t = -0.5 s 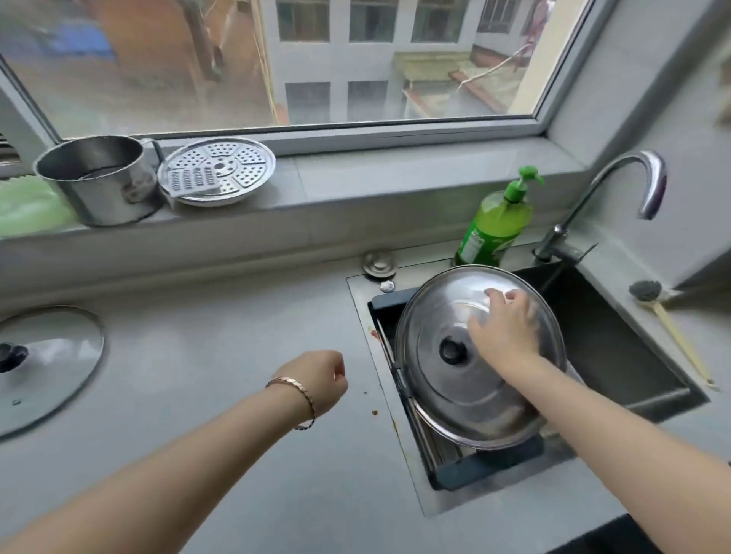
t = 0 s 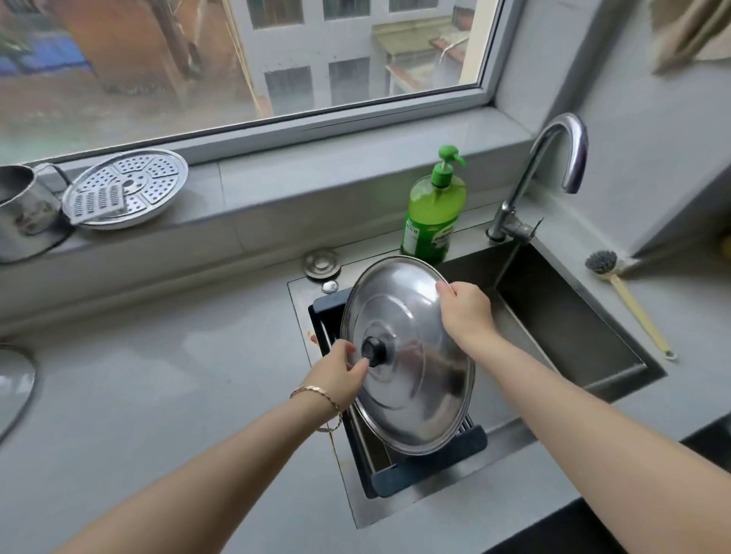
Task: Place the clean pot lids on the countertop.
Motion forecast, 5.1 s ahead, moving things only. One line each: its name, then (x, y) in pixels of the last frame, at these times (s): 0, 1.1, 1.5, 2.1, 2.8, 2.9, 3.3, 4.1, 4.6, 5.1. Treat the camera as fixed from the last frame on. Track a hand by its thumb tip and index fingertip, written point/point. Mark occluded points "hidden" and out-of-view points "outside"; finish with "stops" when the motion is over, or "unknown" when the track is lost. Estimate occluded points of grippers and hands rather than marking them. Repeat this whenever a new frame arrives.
large steel lid with black knob: (405, 356) (190, 429) (181, 449) (161, 457) outside outside outside outside stops
large glass lid with metal knob: hidden (404, 332) (404, 333) (398, 313) (160, 437) (113, 466) outside outside outside outside
small steel lid with white knob: hidden (413, 325) (413, 325) (413, 325) (413, 325) (413, 325) (413, 325) (413, 325) (413, 325) (399, 332)
left hand: (365, 356)/(356, 347) (203, 390)/(170, 390) (188, 410)/(153, 413) (172, 413)/(133, 415) outside outside outside outside (185, 435)/(192, 441) (379, 379)/(374, 367)
right hand: (441, 281)/(450, 308) (360, 344)/(355, 336) (356, 338)/(362, 328) (348, 312)/(347, 308) (98, 402)/(107, 410) (51, 433)/(48, 442) outside outside (270, 404)/(274, 402) (443, 346)/(443, 347)

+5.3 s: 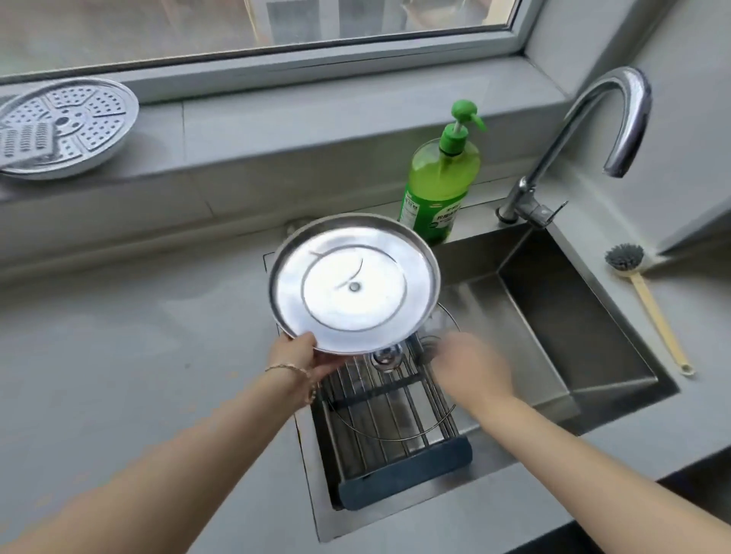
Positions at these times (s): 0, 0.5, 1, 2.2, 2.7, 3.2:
small steel lid with white knob: (355, 284) (241, 311) (154, 310) outside outside outside
medium glass lid with shiny steel knob: (391, 371) (395, 361) (390, 314) outside outside outside
left hand: (317, 347)/(311, 328) (196, 368)/(194, 342) (23, 382)/(29, 374) outside outside outside
right hand: (440, 352)/(439, 345) (374, 349)/(373, 335) (348, 309)/(345, 306) outside outside outside

